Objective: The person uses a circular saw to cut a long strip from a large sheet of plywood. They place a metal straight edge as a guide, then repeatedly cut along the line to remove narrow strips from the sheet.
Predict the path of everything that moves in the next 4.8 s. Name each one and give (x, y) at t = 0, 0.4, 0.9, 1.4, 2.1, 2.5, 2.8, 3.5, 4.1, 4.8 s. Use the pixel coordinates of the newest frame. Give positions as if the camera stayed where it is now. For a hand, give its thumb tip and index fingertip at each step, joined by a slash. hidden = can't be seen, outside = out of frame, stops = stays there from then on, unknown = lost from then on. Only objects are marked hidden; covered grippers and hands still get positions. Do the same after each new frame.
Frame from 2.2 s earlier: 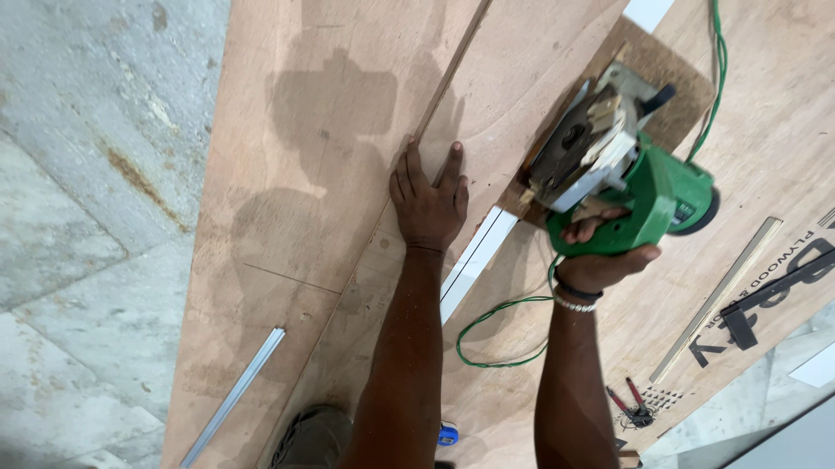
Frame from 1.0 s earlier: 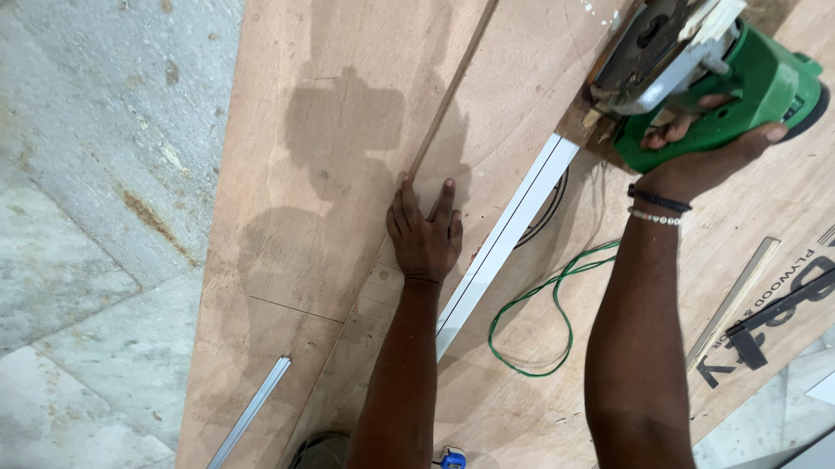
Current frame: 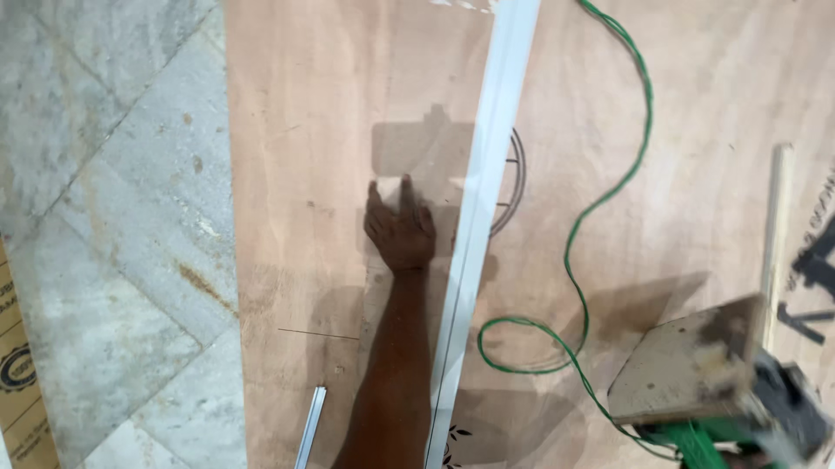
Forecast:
green circular saw: (711, 397) (667, 463) (662, 423) stops
long plywood guide plank: (424, 208) (424, 208) (424, 208) (424, 208) (371, 346) (372, 345) (373, 345) (389, 328) (410, 273) (404, 283)
left hand: (421, 197)/(403, 170) (406, 183)/(380, 155) (416, 364)/(403, 331) (428, 349)/(416, 314) (369, 369)/(358, 347) (371, 366)/(364, 339) (371, 365)/(358, 333) (371, 370)/(354, 339) (376, 370)/(363, 336) (435, 356)/(383, 321)
right hand: (668, 384)/(649, 375) (634, 465)/(628, 452) (602, 420)/(577, 393) (419, 467)/(417, 466) outside outside outside outside (397, 460)/(396, 449) (382, 461)/(379, 457)

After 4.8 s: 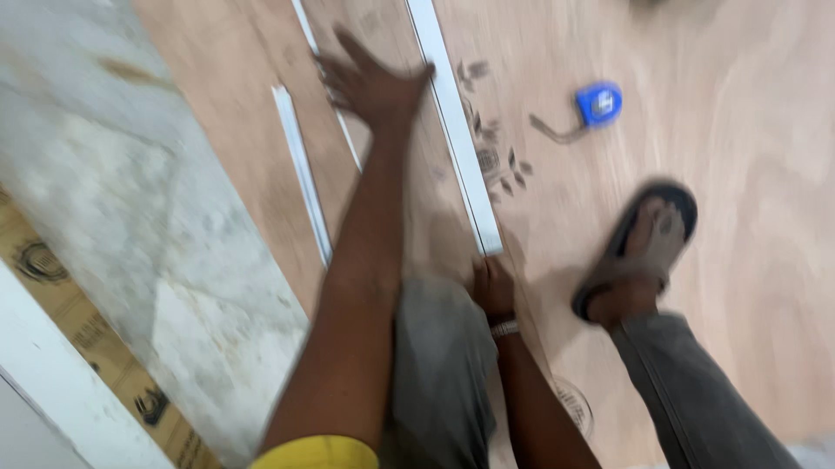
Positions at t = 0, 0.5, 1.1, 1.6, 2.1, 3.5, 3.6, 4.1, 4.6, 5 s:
long plywood guide plank: (381, 65) (392, 111) (378, 107) (359, 28) (356, 13) (360, 1) outside (360, 16) (383, 124) (382, 116)
left hand: (430, 60)/(328, 25) (421, 76)/(337, 51) (419, 83)/(328, 53) (422, 52)/(319, 28) (425, 47)/(322, 24) (433, 40)/(329, 9) (433, 41)/(330, 10) (431, 48)/(328, 20) (415, 73)/(323, 76) (417, 82)/(333, 64)
right hand: (479, 258)/(479, 266) (484, 263)/(483, 266) (484, 264)/(480, 272) (483, 239)/(481, 245) (483, 235)/(478, 241) (483, 229)/(479, 237) (483, 230)/(479, 237) (480, 238)/(478, 247) (479, 265)/(479, 273) (483, 266)/(482, 272)

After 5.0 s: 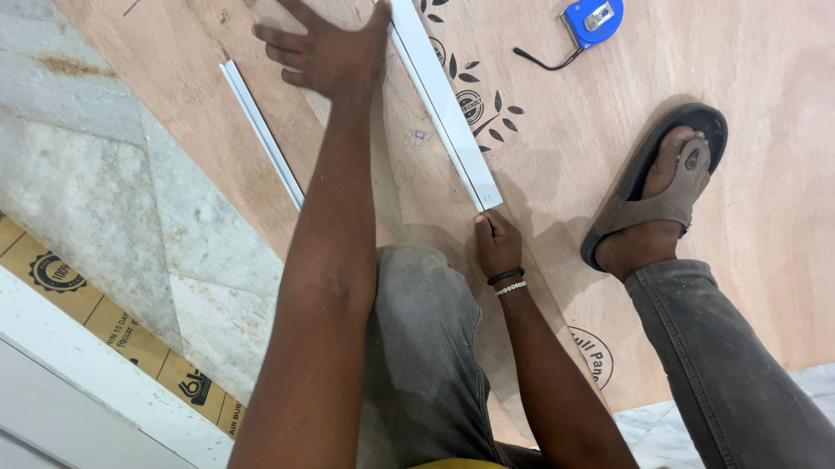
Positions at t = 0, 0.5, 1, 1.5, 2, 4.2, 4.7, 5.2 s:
green circular saw: outside outside outside outside outside (576, 143) (605, 126) (579, 164)
long plywood guide plank: (350, 52) outside stops
left hand: (382, 3)/outside outside outside stops
right hand: (480, 216)/(479, 222) (544, 177)/(540, 173) outside outside outside (705, 218)/(645, 212) (740, 222)/(671, 209) (649, 268)/(606, 272)

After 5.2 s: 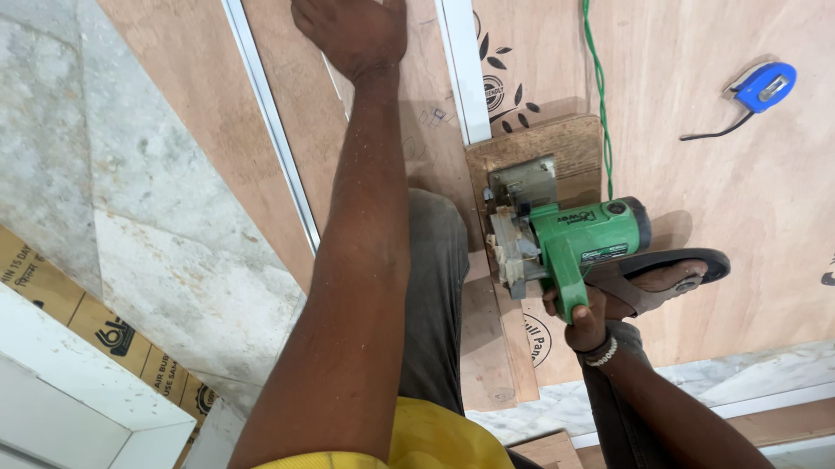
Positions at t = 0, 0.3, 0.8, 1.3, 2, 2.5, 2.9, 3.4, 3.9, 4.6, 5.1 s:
green circular saw: (555, 228) (550, 210) (566, 174) (557, 118) (555, 31) outside outside outside outside outside outside
right hand: (583, 307)/(548, 296) (580, 293)/(545, 284) (589, 252)/(549, 250) (592, 202)/(541, 201) (597, 98)/(536, 110) (595, 28)/(528, 54) outside/(529, 7) outside outside outside outside

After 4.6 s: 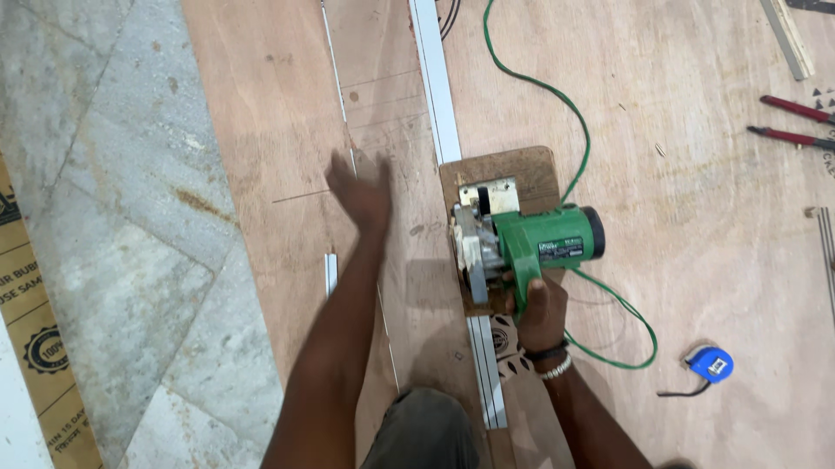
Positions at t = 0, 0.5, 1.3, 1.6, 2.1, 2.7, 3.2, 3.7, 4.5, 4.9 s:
green circular saw: (518, 237) (504, 133) outside outside outside outside outside outside outside (651, 16)
left hand: (386, 159)/(333, 153) (363, 83)/(330, 91) (371, 86)/(338, 95) (374, 88)/(340, 97) (378, 96)/(345, 106) (376, 93)/(347, 106) (375, 70)/(347, 85) (388, 77)/(357, 87) (380, 57)/(350, 62) (384, 66)/(355, 70)
right hand: (543, 281)/(508, 279) (539, 235)/(505, 256) (515, 50)/(490, 107) (497, 4)/(476, 68) outside/(460, 3) outside outside outside outside (711, 101)/(685, 98)

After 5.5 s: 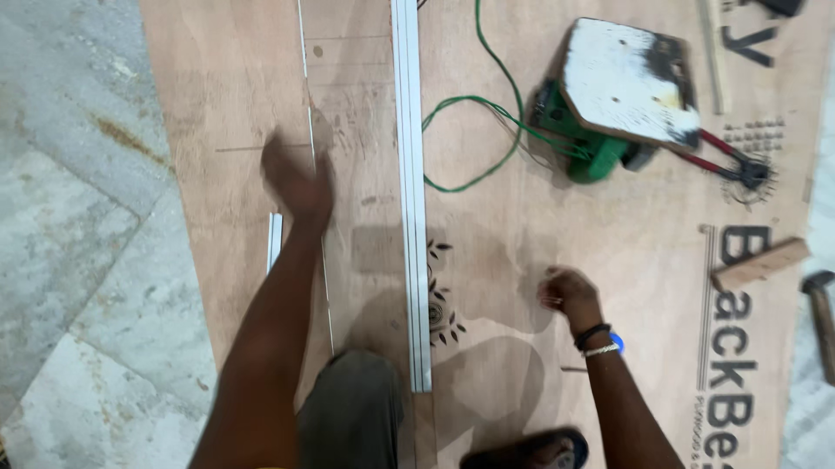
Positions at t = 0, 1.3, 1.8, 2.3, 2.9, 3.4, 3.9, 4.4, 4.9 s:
short aluminium channel strip: (274, 244) (558, 401) (459, 421) (402, 433) (402, 429) (398, 425) (398, 420) (399, 419) (469, 389)
left hand: (324, 151)/(272, 135) (545, 430)/(544, 396) (390, 265)/(360, 244) (377, 272)/(341, 252) (377, 275)/(342, 254) (372, 281)/(339, 256) (376, 280)/(347, 257) (377, 280)/(350, 257) (376, 249)/(351, 225)

